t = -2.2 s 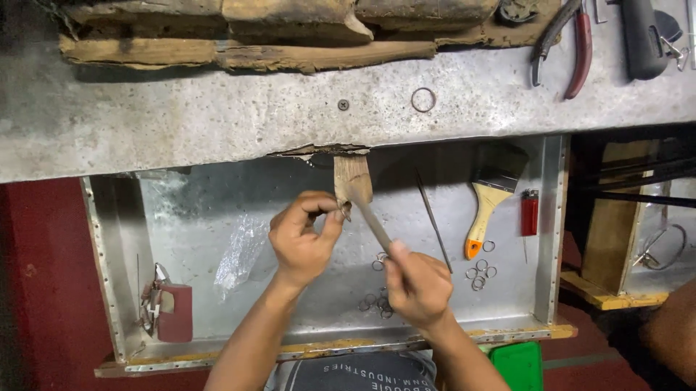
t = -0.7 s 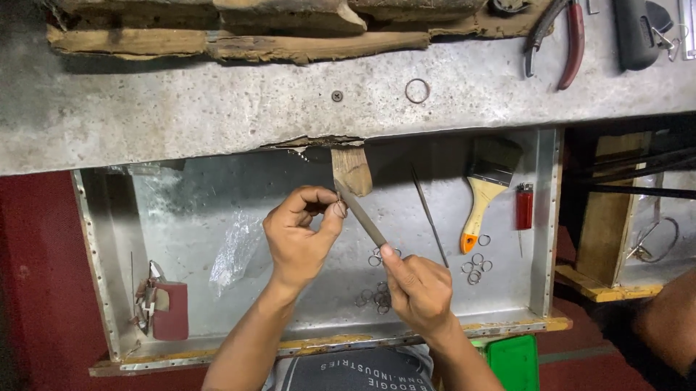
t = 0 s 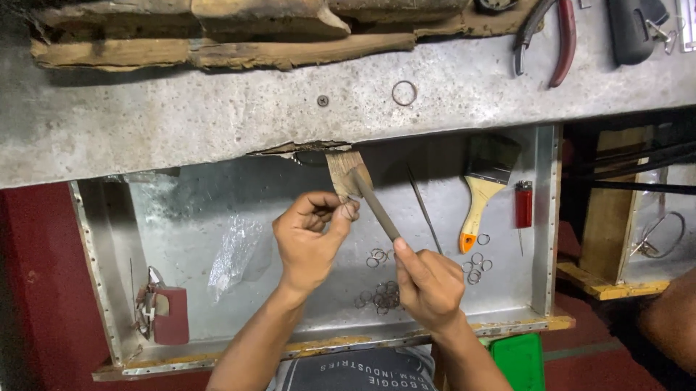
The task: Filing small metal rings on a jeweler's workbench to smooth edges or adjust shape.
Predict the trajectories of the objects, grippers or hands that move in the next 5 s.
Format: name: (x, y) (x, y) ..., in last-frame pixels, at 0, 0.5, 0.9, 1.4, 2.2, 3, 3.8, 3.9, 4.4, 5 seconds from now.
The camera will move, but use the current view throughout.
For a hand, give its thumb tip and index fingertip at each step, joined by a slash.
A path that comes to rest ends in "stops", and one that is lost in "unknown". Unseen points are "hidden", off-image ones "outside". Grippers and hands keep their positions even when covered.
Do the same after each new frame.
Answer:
large tapered metal file: (380, 214) (363, 229) (361, 229) (337, 206) (357, 230) (335, 203) (349, 221) (337, 206) (343, 215) (330, 185)
small metal ring: (351, 210) (328, 211) stops
left hand: (350, 209)/(342, 203) (331, 209)/(324, 202) (329, 207)/(322, 201) stops
right hand: (402, 253)/(400, 242) (392, 262)/(386, 253) (393, 262)/(384, 254) (383, 241)/(358, 230) (393, 263)/(372, 252) (382, 235)/(360, 233) (386, 248)/(371, 249) (382, 239)/(356, 231) (382, 247)/(361, 239) (341, 224)/(343, 212)

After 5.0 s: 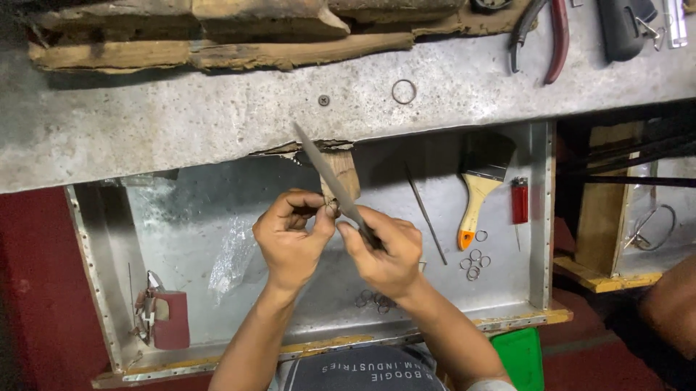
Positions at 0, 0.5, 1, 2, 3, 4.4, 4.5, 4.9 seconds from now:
large tapered metal file: (332, 182) (306, 194) (355, 224) (339, 197) (357, 225) (367, 232) (365, 229) (357, 219)
left hand: (329, 205)/(320, 202) (326, 206)/(323, 207) (329, 209)/(320, 207) (345, 209)/(338, 209) (329, 206)/(322, 202) (327, 207)/(320, 208) (328, 205)/(322, 207) (323, 199)/(324, 205)
right hand: (343, 221)/(345, 209) (344, 218)/(337, 213) (377, 260)/(382, 246) (357, 221)/(355, 216) (387, 253)/(380, 248) (389, 270)/(391, 254) (387, 273)/(388, 255) (382, 260)/(383, 245)

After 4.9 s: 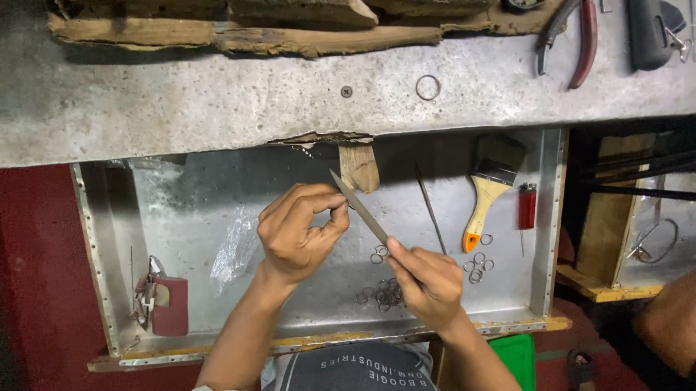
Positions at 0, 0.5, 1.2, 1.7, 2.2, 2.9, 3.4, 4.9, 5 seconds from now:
large tapered metal file: (367, 215) (365, 209) (373, 216) (395, 225) (481, 246) (363, 123) (434, 296) (443, 299) (441, 293)
small metal ring: (348, 201) (354, 203) (352, 208) (360, 218) hidden hidden hidden hidden hidden
small metal ring: (427, 87) (427, 87) (427, 87) (427, 87) (427, 87) (424, 91) (377, 256) stops
left hand: (336, 193)/(337, 199) (344, 193)/(343, 196) (351, 202)/(342, 196) (355, 212)/(355, 211) (370, 256)/(370, 247) (341, 246)/(354, 240) (372, 254)/(386, 249) (370, 261)/(367, 253) (369, 258)/(366, 250)
right hand: (390, 258)/(392, 243) (390, 248)/(384, 233) (402, 258)/(397, 244) (398, 253)/(403, 240) (481, 272)/(485, 264) (402, 145)/(430, 100) (379, 276)/(377, 267) stops

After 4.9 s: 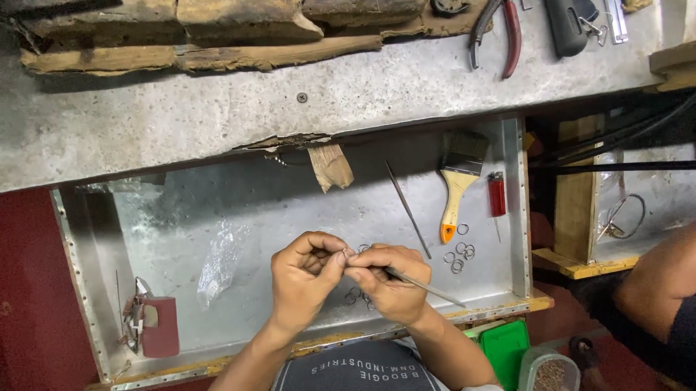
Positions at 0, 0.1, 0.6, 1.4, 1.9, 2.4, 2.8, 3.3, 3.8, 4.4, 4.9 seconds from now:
large tapered metal file: (413, 281) (412, 276) (357, 219) (335, 218) (339, 222) (344, 224) (339, 217) (341, 221) (338, 216) (341, 216) (365, 220)
small metal ring: (348, 255) (347, 252) (327, 200) (312, 203) (313, 202) (316, 202) (315, 202) (315, 202) (314, 199) (318, 205) (337, 201)
left hand: (346, 255)/(342, 247) (344, 253)/(341, 245) (323, 197)/(316, 193) (310, 198)/(307, 196) (309, 197)/(306, 196) (312, 199)/(308, 195) (312, 199)/(310, 194) (311, 199)/(308, 195) (311, 195)/(307, 194) (314, 201)/(309, 195) (338, 197)/(332, 198)
right hand: (348, 272)/(349, 261) (349, 268)/(350, 257) (377, 255)/(382, 237) (368, 250)/(357, 242) (370, 254)/(351, 244) (372, 255)/(361, 250) (362, 252)/(362, 242) (370, 248)/(355, 241) (370, 245)/(346, 232) (358, 253)/(356, 228) (381, 255)/(381, 231)

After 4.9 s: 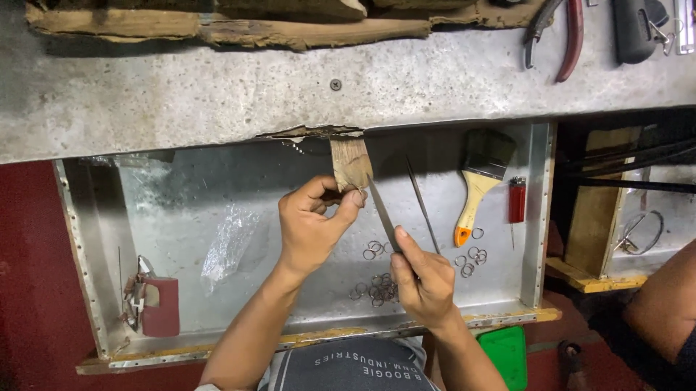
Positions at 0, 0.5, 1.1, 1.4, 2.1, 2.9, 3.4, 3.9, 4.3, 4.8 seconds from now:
large tapered metal file: (385, 219) (384, 215) (364, 214) (362, 217) (354, 215) (344, 201) (356, 215) (345, 199) (340, 197) (357, 213)
small metal ring: (358, 198) (347, 202) (335, 196) stops
left hand: (360, 194)/(354, 195) (346, 198)/(341, 193) (332, 191)/(328, 187) (330, 193)/(327, 189) stops
right hand: (397, 257)/(401, 233) (396, 251)/(400, 234) (382, 251)/(383, 236) (379, 252)/(380, 237) (377, 244)/(362, 232) (366, 238)/(361, 214) (378, 249)/(372, 226) (371, 234)/(366, 212) (364, 232)/(360, 210) (380, 244)/(373, 222)

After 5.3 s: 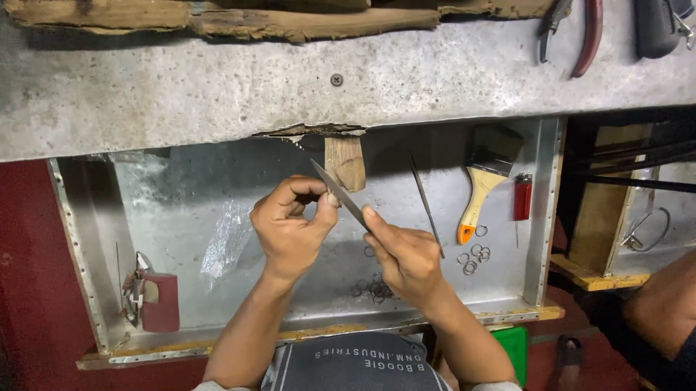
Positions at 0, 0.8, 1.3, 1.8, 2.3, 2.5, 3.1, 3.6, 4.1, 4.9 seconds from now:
large tapered metal file: (346, 200) (358, 202) (371, 204) (374, 206) (361, 211) (359, 210) (346, 191) (357, 206) (366, 221) (361, 217)
small metal ring: (333, 198) (336, 198) (342, 266) (335, 200) (335, 195) stops
left hand: (330, 194)/(323, 193) (334, 198)/(332, 195) (338, 269)/(335, 261) (331, 199)/(329, 195) (332, 192)/(326, 183) (334, 191)/(328, 182) (335, 192)/(329, 187) stops
right hand: (371, 236)/(367, 213) (383, 238)/(377, 215) (389, 233)/(388, 218) (389, 245)/(396, 230) (384, 249)/(387, 234) (381, 248)/(381, 237) (383, 228)/(362, 219) (390, 240)/(372, 230) (388, 252)/(383, 251) (387, 250)/(380, 250)

